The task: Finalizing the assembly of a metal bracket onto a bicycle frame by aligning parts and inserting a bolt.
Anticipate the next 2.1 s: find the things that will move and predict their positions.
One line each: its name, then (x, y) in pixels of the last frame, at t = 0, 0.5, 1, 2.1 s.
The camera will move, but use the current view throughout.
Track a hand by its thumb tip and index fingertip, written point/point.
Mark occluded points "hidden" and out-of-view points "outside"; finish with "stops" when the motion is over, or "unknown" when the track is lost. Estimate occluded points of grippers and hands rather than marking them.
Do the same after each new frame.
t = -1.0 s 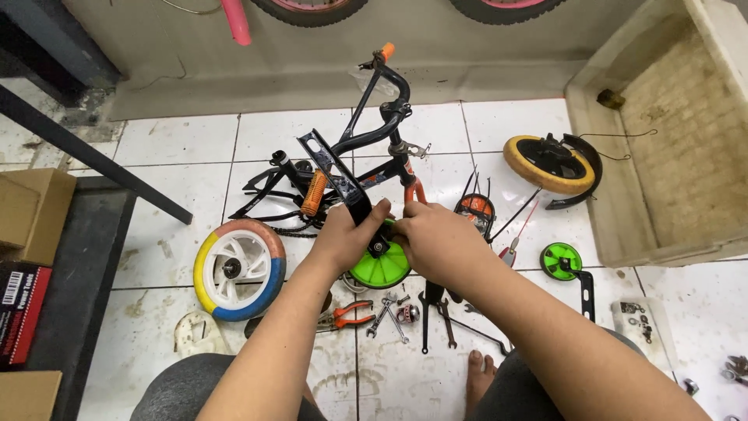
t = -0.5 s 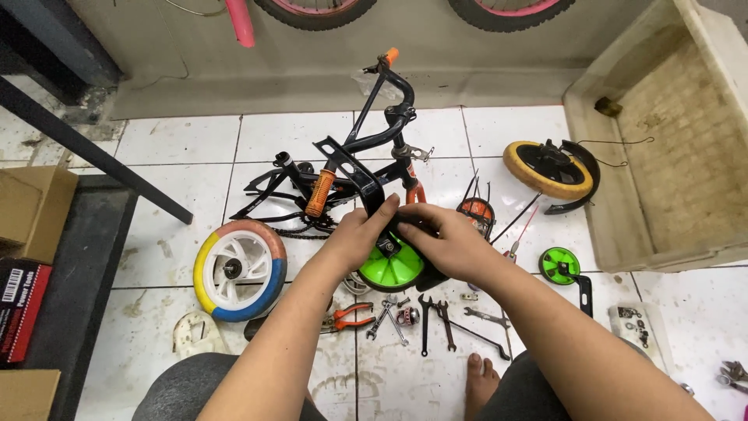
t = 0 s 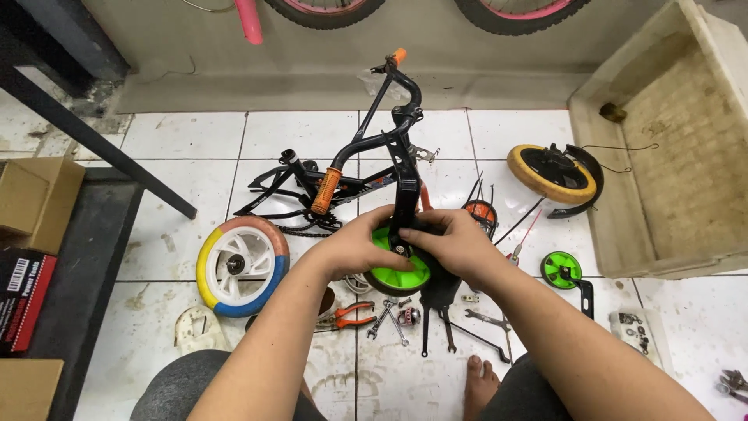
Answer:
black cloth: (439, 284) (467, 172) (407, 219) (399, 228)
left hand: (410, 271)/(410, 217) (422, 267)/(422, 237) (425, 261)/(421, 235) (415, 261)/(409, 246)
right hand: (394, 237)/(397, 227) (464, 182)/(472, 151) (415, 219)/(429, 197) (409, 231)/(403, 221)

